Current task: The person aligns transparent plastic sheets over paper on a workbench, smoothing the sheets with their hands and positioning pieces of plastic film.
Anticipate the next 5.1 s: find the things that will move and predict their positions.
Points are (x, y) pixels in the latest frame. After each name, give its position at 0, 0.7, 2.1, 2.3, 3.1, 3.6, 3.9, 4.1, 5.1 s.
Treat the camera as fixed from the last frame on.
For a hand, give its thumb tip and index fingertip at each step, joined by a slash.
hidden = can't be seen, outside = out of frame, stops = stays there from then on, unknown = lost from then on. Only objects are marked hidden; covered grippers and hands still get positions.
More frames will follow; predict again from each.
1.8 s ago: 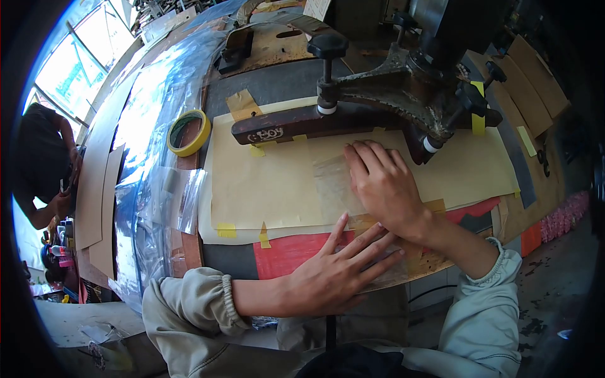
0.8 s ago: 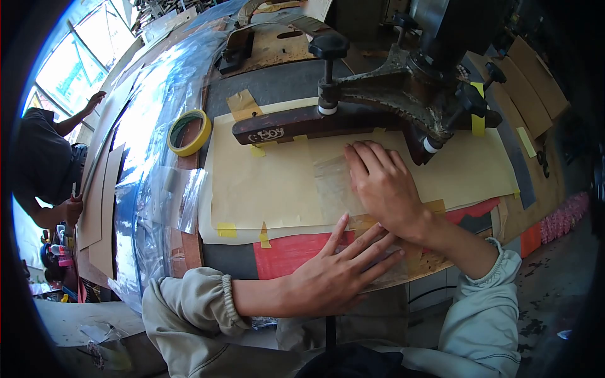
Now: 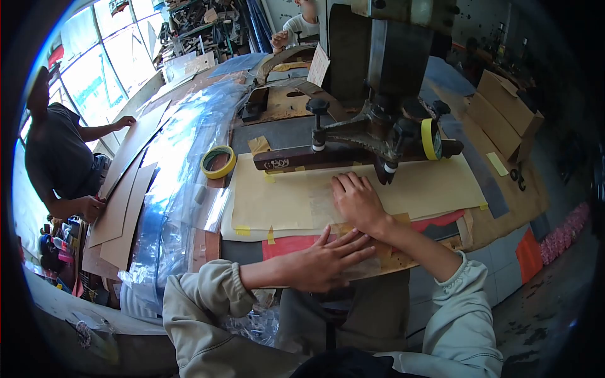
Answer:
transparent plastic sheet: (342, 227) (345, 248) (345, 261) (343, 259) (345, 262) (343, 269) (344, 278) (342, 275) (350, 278)
left hand: (346, 284)/(374, 248) (338, 330)/(376, 313) (330, 295)/(311, 270) (331, 290)/(315, 266) (330, 281)/(314, 259) (331, 279)/(314, 259) (331, 279)/(314, 258) (332, 279)/(312, 256) (339, 286)/(330, 259)
right hand: (339, 195)/(337, 183) (356, 294)/(353, 249) (350, 236)/(343, 211) (351, 234)/(342, 210) (337, 232)/(350, 213) (339, 233)/(345, 228) (340, 278)/(350, 270) (337, 272)/(347, 257) (357, 325)/(352, 313)

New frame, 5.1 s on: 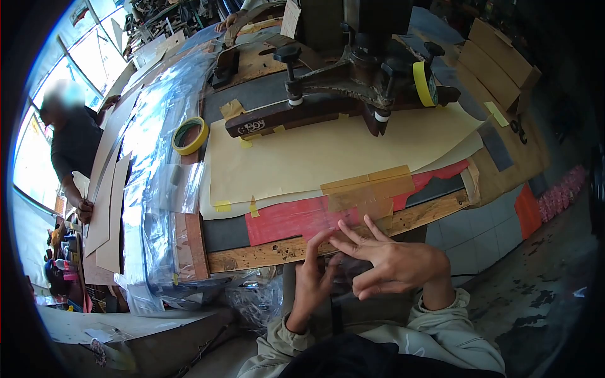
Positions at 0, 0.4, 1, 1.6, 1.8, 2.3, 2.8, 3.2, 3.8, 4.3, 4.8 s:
transparent plastic sheet: (348, 248) (351, 250) (354, 239) (355, 243) (356, 242) (355, 241) (356, 238) (357, 238) (354, 231) (357, 233) (354, 237)
left hand: (337, 256)/(323, 227) (340, 257)/(337, 234) (339, 259)/(339, 240) (337, 259)/(339, 240) (336, 257)/(339, 239) (337, 258)/(340, 240) (337, 257)/(340, 239) (338, 256)/(341, 238) (333, 240)/(323, 223) (347, 267)/(342, 261) (360, 271)/(348, 269)
right hand: (362, 303)/(354, 288) (386, 191)/(386, 176) (427, 151)/(454, 151) (462, 142)/(484, 148) (462, 151)/(485, 150) (490, 167)/(487, 160) (493, 169)/(486, 162) (492, 165)/(490, 158) (384, 220)/(368, 196) (342, 206)/(356, 170) (327, 188)/(350, 149)

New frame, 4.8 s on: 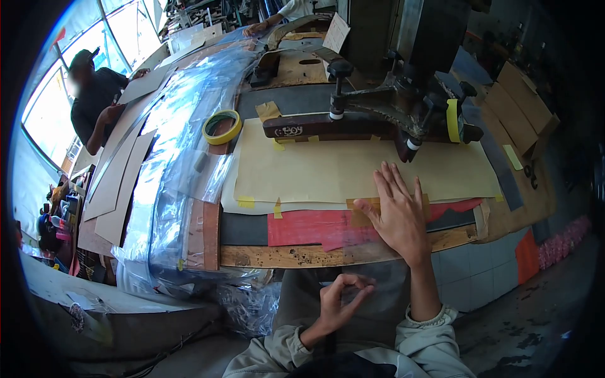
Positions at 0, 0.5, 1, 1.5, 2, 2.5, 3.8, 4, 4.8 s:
transparent plastic sheet: (371, 253) (367, 253) (364, 257) (366, 255) (354, 224) (352, 224) (355, 222) (358, 223) (354, 218)
left hand: (369, 286)/(359, 283) (365, 281)/(354, 269) (358, 294)/(351, 280) (360, 303)/(350, 286) (343, 284)/(338, 266) (344, 279)/(345, 267) (342, 277)/(340, 264) stops
right hand: (354, 203)/(380, 170) (349, 217)/(374, 187) (347, 222)/(372, 186) (346, 224)/(367, 187) (342, 205)/(361, 174) (341, 201)/(360, 170) stops

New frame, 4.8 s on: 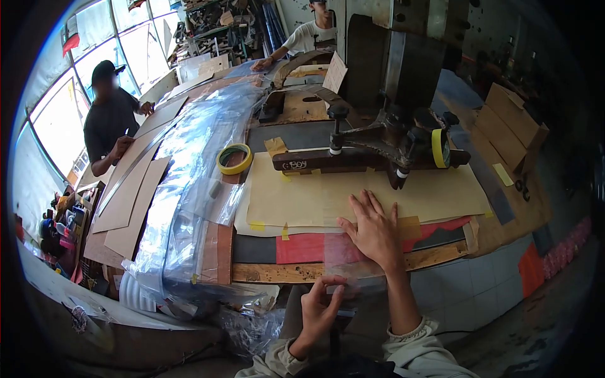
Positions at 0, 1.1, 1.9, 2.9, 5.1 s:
right hand: (340, 220)/(357, 196) (340, 220)/(357, 195) (340, 220)/(357, 195) (351, 265)/(356, 244) unknown

